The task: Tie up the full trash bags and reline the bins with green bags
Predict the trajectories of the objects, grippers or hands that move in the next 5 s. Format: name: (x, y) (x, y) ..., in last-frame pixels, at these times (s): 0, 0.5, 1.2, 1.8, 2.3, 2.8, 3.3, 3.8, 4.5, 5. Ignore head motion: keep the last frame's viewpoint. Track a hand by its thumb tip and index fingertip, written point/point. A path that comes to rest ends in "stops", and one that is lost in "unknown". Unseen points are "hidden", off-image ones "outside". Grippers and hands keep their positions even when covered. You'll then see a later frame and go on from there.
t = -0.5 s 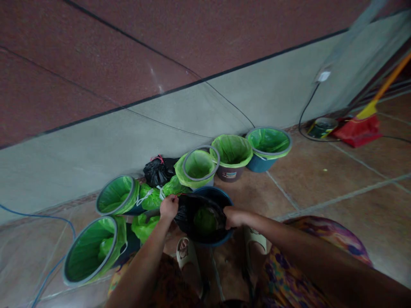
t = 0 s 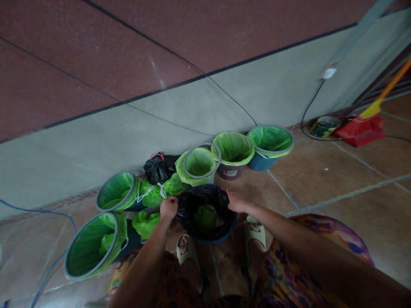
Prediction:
left hand: (176, 200)/(178, 203) (176, 200)/(179, 203) (191, 185)/(191, 186) (201, 192)/(206, 188) (205, 196)/(208, 200) (191, 191)/(194, 192) (186, 188)/(189, 191) (189, 187)/(193, 191) (207, 193)/(212, 192) (213, 199)/(215, 204)
right hand: (226, 208)/(222, 199) (230, 206)/(222, 198) (209, 186)/(204, 181) (200, 183)/(202, 191) (210, 172)/(213, 175) (221, 174)/(220, 168) (222, 201)/(217, 199) (214, 189)/(217, 195) (210, 188)/(209, 190) (205, 191)/(204, 191)

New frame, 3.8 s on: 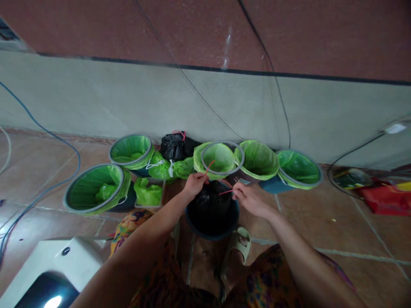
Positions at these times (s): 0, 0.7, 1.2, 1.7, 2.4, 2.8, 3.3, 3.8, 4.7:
black trash bag with red drawstring: (212, 206) (216, 210) (215, 213) (215, 214) (215, 215) (215, 214) (215, 208) (216, 207) (215, 214)
left hand: (207, 177)/(209, 182) (226, 191)/(229, 192) (231, 199)/(229, 204) (227, 191)/(226, 198) (220, 194)/(224, 197) (221, 189)/(225, 190) (213, 189)/(216, 192) (216, 186)/(217, 190) (219, 190)/(221, 194)
right hand: (234, 190)/(234, 196) (230, 188)/(228, 188) (225, 188)/(224, 188) (225, 191)/(224, 197) (226, 190)/(219, 191) (221, 194)/(220, 194) (233, 189)/(233, 195) (228, 183)/(231, 192) (220, 197)/(213, 186)

